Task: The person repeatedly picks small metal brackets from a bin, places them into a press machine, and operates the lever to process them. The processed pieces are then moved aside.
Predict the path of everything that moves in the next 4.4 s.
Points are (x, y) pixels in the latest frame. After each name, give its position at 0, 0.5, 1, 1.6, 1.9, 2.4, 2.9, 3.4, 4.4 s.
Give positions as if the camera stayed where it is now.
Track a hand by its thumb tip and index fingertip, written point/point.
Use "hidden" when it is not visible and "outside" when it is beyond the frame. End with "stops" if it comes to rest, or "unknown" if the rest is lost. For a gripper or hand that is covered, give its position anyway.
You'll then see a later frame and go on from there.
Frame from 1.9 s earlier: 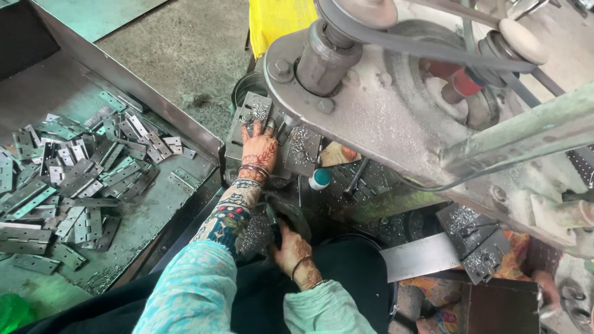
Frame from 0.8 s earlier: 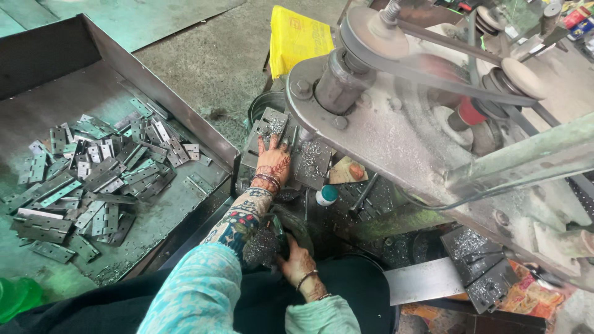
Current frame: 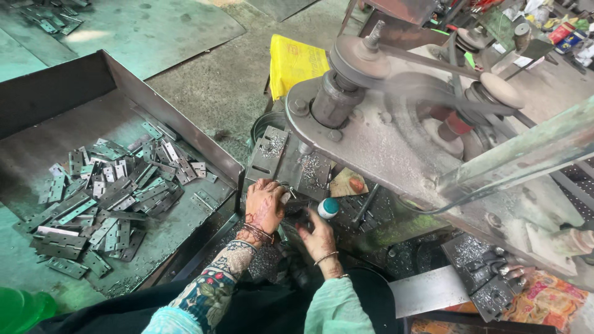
bent metal lever handle: (289, 237) (289, 237) (282, 246) (276, 248) (281, 233) (279, 242) (271, 233) (273, 235) (279, 236)
small metal hinge bracket: (286, 196) (280, 183) (287, 165) (287, 155) (287, 157) (285, 158) hidden hidden hidden
left hand: (281, 201)/(285, 189) (276, 198)/(279, 178) (283, 180)/(285, 174) (283, 168)/(287, 160) (283, 172)/(286, 165) (280, 168)/(283, 159) (200, 211)/(210, 195) (187, 220)/(183, 203) (178, 232)/(169, 213)
right hand: (297, 225)/(306, 208) (287, 206)/(289, 187) (278, 272)/(290, 245) (272, 278)/(284, 250) (282, 261)/(293, 236) (277, 272)/(290, 247) (279, 262)/(287, 240) stops

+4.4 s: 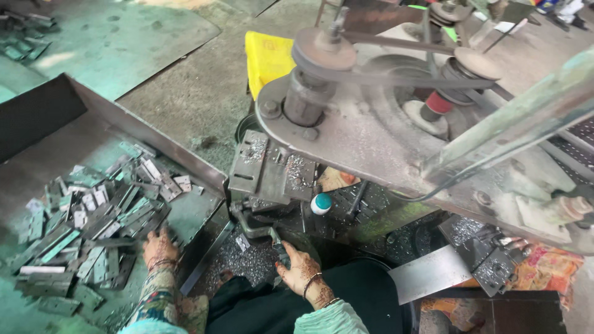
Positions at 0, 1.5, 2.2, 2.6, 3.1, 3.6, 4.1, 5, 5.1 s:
small metal hinge bracket: (160, 225) (267, 183) (274, 163) (275, 164) (277, 164) (280, 159) (279, 151) (270, 191) (273, 192)
left hand: (176, 245)/(165, 226) (265, 200)/(272, 183) (271, 181)/(277, 173) (272, 181)/(277, 175) (272, 178)/(278, 167) (276, 174)/(278, 166) (279, 168)/(282, 158) (268, 208)/(271, 198) (272, 208)/(277, 194)
right hand: (277, 265)/(284, 242) (278, 266)/(288, 239) (277, 277)/(288, 250) (282, 271)/(291, 245) (278, 278)/(289, 250) (278, 283)/(289, 256) (279, 279)/(289, 252) (285, 270)/(294, 248) (290, 251)/(298, 232)

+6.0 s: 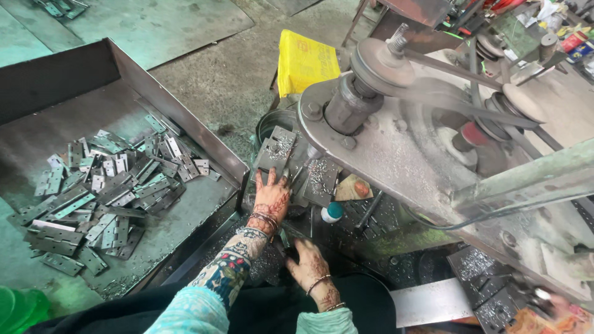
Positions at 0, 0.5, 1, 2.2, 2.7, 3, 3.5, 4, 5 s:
small metal hinge bracket: (289, 176) (293, 167) (293, 167) (295, 156) (238, 162) hidden hidden hidden hidden
small metal hinge bracket: hidden hidden hidden hidden hidden hidden (176, 197) (208, 192) (281, 180)
left hand: (286, 192)/(289, 184) (287, 184)/(287, 181) (288, 185)/(290, 179) (293, 173)/(296, 163) (237, 169)/(234, 152) (166, 201)/(163, 188) (187, 219)/(186, 200) (190, 208)/(175, 194) (273, 199)/(276, 177)
right hand: (288, 258)/(295, 236) (277, 282)/(291, 254) (278, 279)/(292, 250) (277, 277)/(288, 250) (289, 267)/(298, 246) (286, 267)/(294, 245) (282, 265)/(292, 244) (275, 266)/(286, 244) (274, 266)/(287, 238)

